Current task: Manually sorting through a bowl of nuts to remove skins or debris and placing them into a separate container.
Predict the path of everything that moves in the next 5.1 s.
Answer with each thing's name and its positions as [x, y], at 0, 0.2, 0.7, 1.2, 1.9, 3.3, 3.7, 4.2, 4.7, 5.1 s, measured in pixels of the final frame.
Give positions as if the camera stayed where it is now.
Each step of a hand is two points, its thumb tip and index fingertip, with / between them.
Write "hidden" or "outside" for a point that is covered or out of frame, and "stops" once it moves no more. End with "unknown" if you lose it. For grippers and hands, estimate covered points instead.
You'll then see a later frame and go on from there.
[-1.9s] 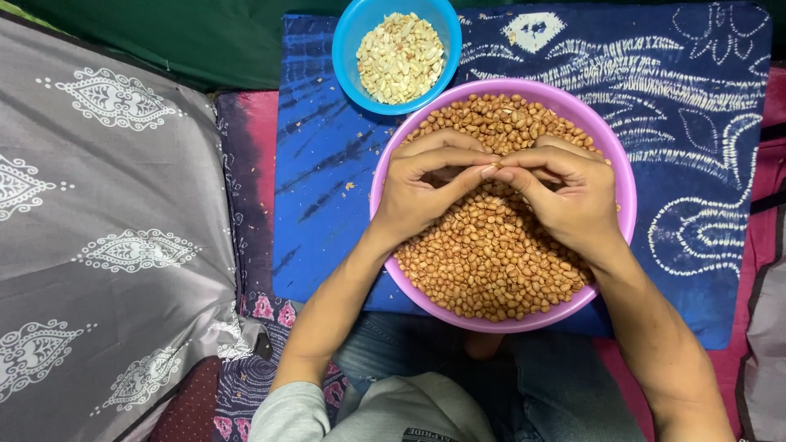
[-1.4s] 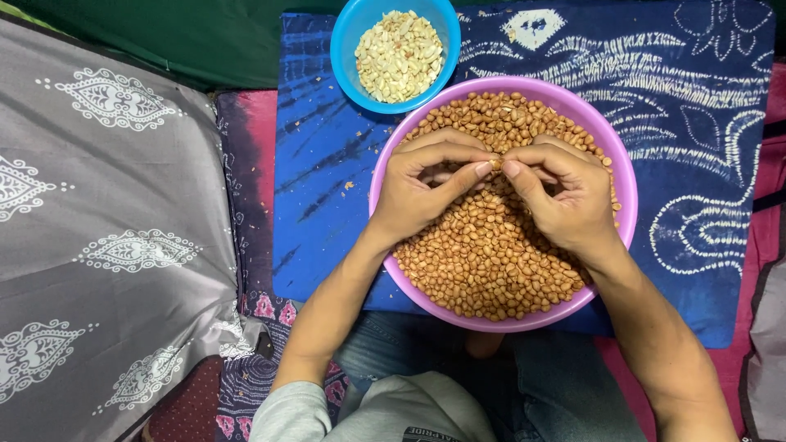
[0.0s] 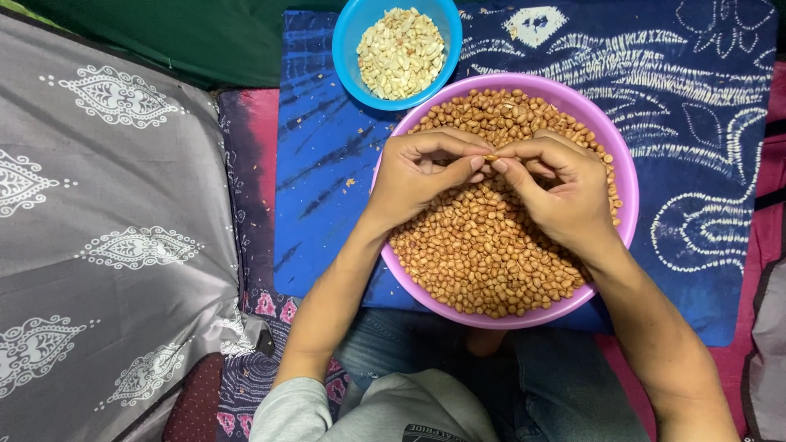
left hand: [479, 164]/[481, 151] [478, 166]/[480, 153] [476, 171]/[479, 161] [476, 172]/[479, 158] [481, 166]/[482, 161] [478, 167]/[490, 148] [485, 174]/[495, 159] [486, 166]/[494, 163] [482, 163]/[493, 158] [475, 157]/[490, 150]

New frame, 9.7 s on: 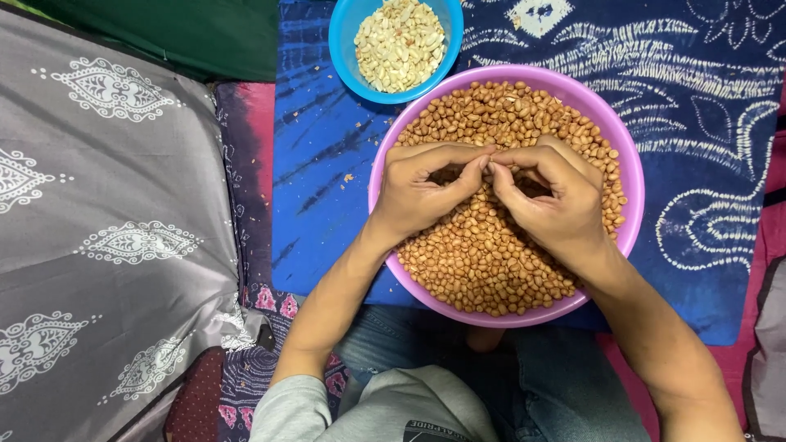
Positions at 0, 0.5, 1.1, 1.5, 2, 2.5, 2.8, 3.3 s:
right hand: [493, 159]/[494, 158] [495, 163]/[499, 161] [492, 171]/[494, 165] [493, 172]/[497, 164] [493, 167]/[490, 160] [501, 175]/[500, 165] [489, 169]/[490, 165] [487, 173]/[498, 164]

